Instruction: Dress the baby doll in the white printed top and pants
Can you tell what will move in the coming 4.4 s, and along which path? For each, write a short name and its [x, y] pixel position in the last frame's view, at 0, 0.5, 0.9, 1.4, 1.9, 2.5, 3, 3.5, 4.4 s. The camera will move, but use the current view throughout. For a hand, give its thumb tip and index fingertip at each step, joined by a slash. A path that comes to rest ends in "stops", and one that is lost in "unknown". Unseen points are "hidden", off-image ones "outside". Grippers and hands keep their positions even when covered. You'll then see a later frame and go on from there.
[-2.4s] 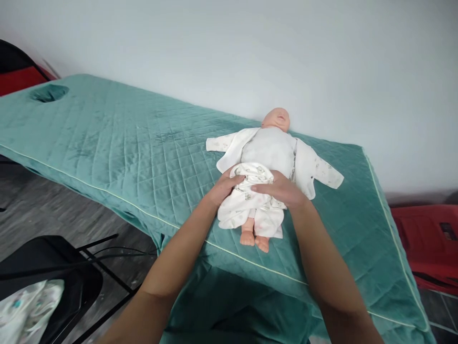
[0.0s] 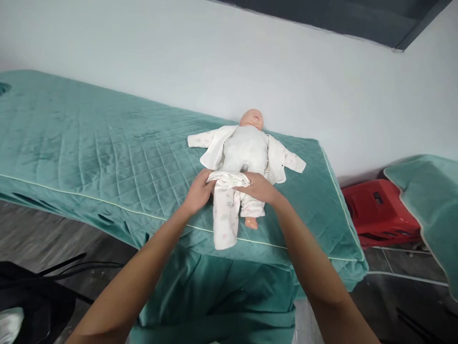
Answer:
white printed baby pants: [234, 202] [236, 187] [238, 189] [237, 194] [239, 191] [239, 181] [239, 181] [240, 180] [242, 183]
left hand: [217, 179]/[220, 179] [223, 162]/[227, 159] [221, 169]/[225, 167] [223, 179]/[223, 176] [243, 171]/[234, 178] [231, 144]/[226, 148] [229, 147]/[224, 152] [226, 147]/[222, 151] [222, 159]/[220, 155]
right hand: [233, 188]/[232, 184] [241, 171]/[241, 172] [254, 170]/[254, 173] [258, 187]/[265, 187] [260, 173]/[264, 177] [258, 158]/[263, 163] [261, 170]/[264, 172] [261, 156]/[263, 159] [271, 155]/[276, 155]

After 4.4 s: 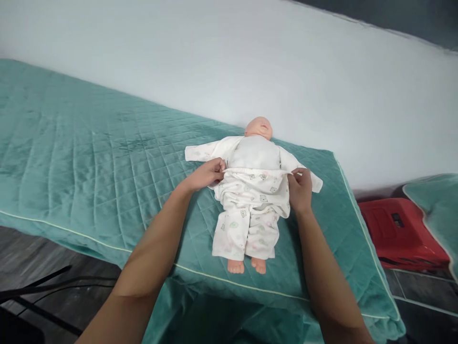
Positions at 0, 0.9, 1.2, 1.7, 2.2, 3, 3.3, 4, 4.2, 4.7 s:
left hand: [226, 178]/[224, 173] [229, 175]/[230, 173] [229, 173]/[230, 175] [225, 165]/[226, 163] [250, 179]/[242, 176] [226, 148]/[219, 153] [232, 157]/[225, 161] [231, 161]/[229, 162] [229, 167]/[235, 165] [229, 166]/[234, 168]
right hand: [286, 175]/[291, 175] [274, 181]/[276, 173] [273, 178]/[277, 174] [282, 171]/[282, 171] [266, 186]/[271, 181] [272, 161]/[276, 166] [275, 176]/[278, 178] [277, 168]/[278, 170] [280, 178]/[278, 174] [278, 174]/[277, 172]

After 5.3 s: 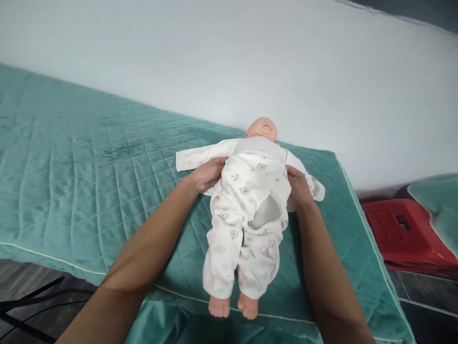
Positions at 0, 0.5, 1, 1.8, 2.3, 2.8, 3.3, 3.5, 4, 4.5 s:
white printed baby pants: [245, 218] [247, 217] [246, 218] [255, 214] [249, 213] [247, 219] [243, 212] [244, 212] [249, 211] [249, 211]
left hand: [234, 175]/[242, 167] [237, 180]/[243, 169] [240, 182]/[248, 168] [244, 176]/[246, 172] [235, 169]/[237, 166] [251, 162]/[248, 158] [241, 141]/[237, 142] [232, 146]/[236, 142] [229, 207]/[240, 197] [218, 203]/[221, 205]
right hand: [278, 176]/[279, 175] [277, 185]/[277, 177] [274, 182]/[271, 175] [273, 176]/[277, 172] [274, 174]/[272, 172] [267, 164]/[268, 161] [258, 142]/[260, 144] [266, 146]/[263, 145] [273, 211]/[269, 208] [279, 226]/[275, 224]

